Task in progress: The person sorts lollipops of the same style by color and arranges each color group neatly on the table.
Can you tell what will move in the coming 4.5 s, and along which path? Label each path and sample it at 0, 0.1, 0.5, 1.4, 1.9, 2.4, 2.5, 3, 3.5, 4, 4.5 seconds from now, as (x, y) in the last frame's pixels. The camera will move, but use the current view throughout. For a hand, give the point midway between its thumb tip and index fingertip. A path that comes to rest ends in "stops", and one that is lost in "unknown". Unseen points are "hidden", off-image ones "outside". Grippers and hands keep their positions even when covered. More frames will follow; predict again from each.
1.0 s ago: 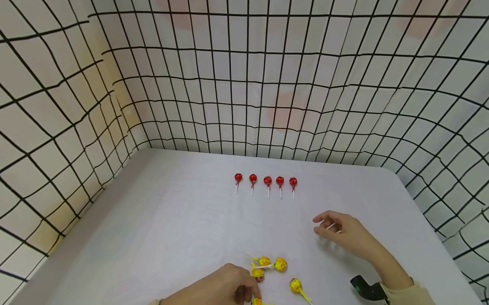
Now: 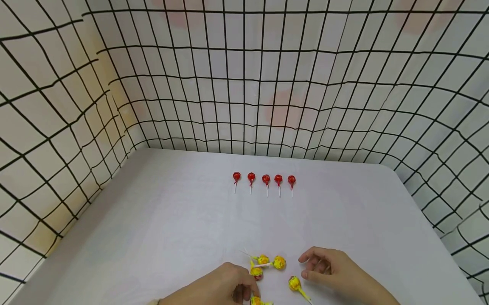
right hand: (305, 269) (304, 272) (301, 279) (299, 284) stops

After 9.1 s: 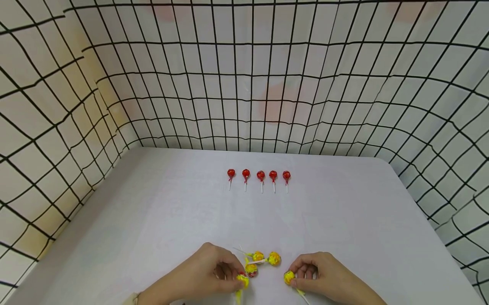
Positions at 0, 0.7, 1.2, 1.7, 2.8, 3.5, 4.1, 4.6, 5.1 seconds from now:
yellow lollipop: (242, 284) (227, 233) (224, 208) (225, 203) stops
left hand: (248, 283) (232, 232) (228, 205) (229, 200) (232, 198) (232, 197) (238, 204) (256, 232) (261, 253)

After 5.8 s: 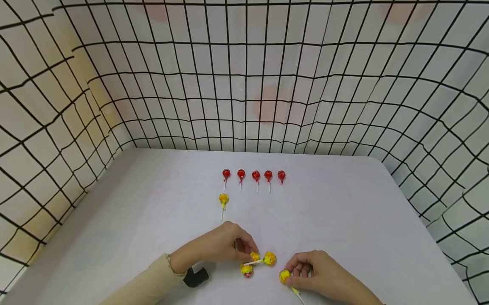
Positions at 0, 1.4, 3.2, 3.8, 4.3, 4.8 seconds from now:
yellow lollipop: (287, 279) (288, 254) (240, 201) stops
right hand: (290, 279) (291, 252) (246, 198) stops

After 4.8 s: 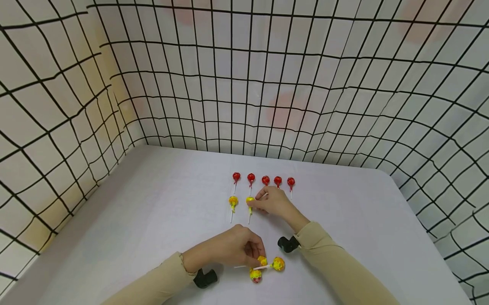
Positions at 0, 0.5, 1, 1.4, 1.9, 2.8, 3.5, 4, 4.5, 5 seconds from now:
right hand: (256, 202) (265, 207) (276, 220) (283, 235) (285, 257) (283, 263) (284, 266) stops

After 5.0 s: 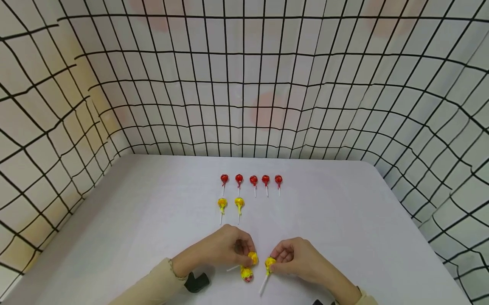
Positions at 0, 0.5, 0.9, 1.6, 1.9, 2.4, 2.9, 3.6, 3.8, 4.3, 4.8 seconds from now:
yellow lollipop: (253, 258) (253, 252) (254, 243) (253, 226) (253, 218) (256, 210) stops
left hand: (256, 259) (256, 253) (256, 244) (257, 227) (258, 218) (260, 209) (261, 204) stops

